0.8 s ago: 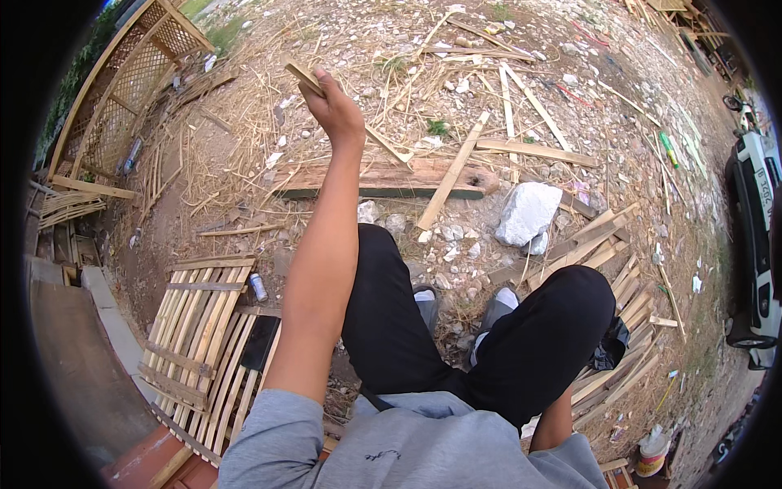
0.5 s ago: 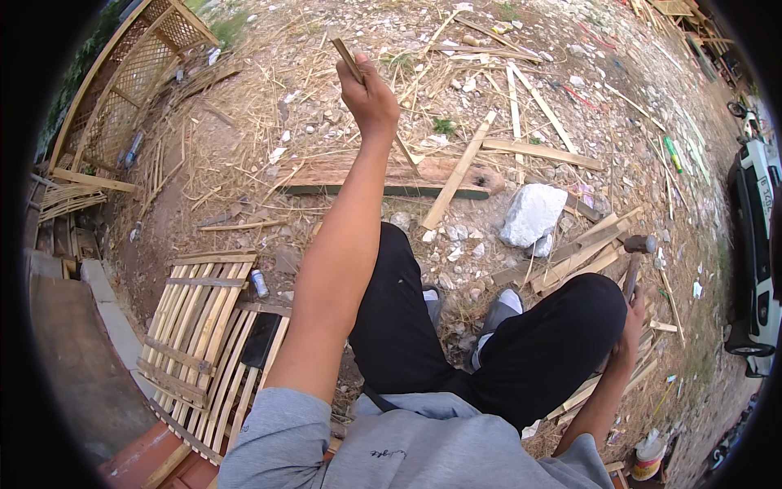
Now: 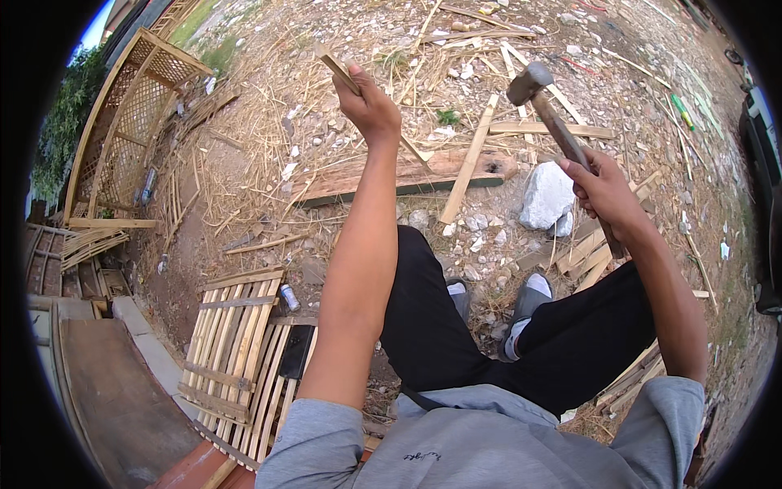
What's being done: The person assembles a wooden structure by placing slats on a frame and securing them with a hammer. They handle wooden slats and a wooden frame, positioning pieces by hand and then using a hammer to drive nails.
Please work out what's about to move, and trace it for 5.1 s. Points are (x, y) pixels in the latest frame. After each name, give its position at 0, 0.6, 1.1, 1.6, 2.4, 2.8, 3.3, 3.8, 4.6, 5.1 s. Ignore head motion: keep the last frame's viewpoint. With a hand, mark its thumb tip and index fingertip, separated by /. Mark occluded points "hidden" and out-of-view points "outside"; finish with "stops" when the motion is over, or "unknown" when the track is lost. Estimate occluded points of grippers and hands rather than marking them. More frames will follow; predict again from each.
hammer with wooden handle: (560, 132) (447, 157) (459, 105) (458, 135) (474, 109) (451, 173) (473, 182) (467, 167) (466, 202) (465, 193)
long thin wooden slat: (379, 112) (364, 119) (377, 117) (373, 122) (386, 123) (403, 132) (405, 136) (411, 138) (417, 141) (417, 139)
left hand: (348, 67)/(363, 74) (329, 75)/(348, 87) (341, 69)/(359, 80) (334, 74)/(352, 86) (334, 70)/(351, 98) (350, 67)/(368, 86) (353, 65)/(370, 86) (363, 58)/(378, 79) (369, 60)/(383, 84) (368, 63)/(383, 84)
right hand: (559, 158)/(568, 168) (452, 175)/(462, 175) (453, 136)/(458, 144) (460, 147)/(466, 158) (463, 126)/(473, 135) (457, 197)/(463, 187) (472, 207)/(477, 200) (472, 185)/(480, 175) (465, 214)/(473, 212) (474, 208)/(481, 202)

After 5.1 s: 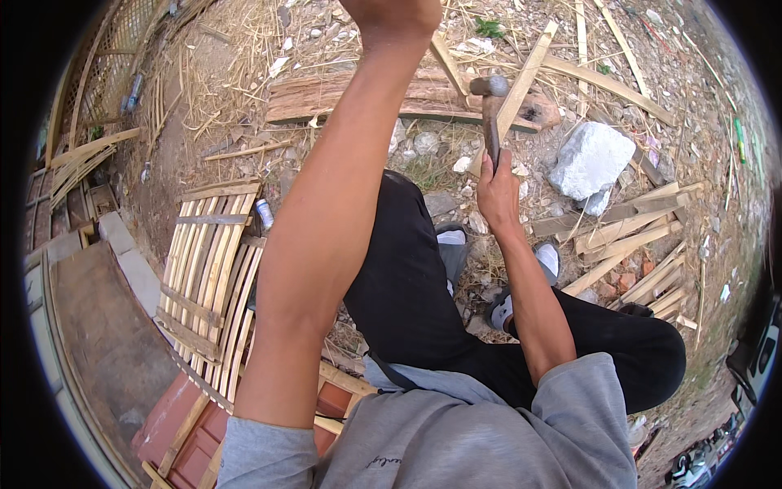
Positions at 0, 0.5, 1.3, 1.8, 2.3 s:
hammer with wooden handle: (491, 128) (582, 70) (504, 140) (489, 129) (516, 98)
long thin wooden slat: (441, 51) (443, 47) (465, 60) (450, 51) (455, 50)
right hand: (498, 152)/(509, 146) (541, 116)/(548, 114) (498, 159)/(508, 154) (495, 154)/(505, 150) (506, 131)/(511, 129)

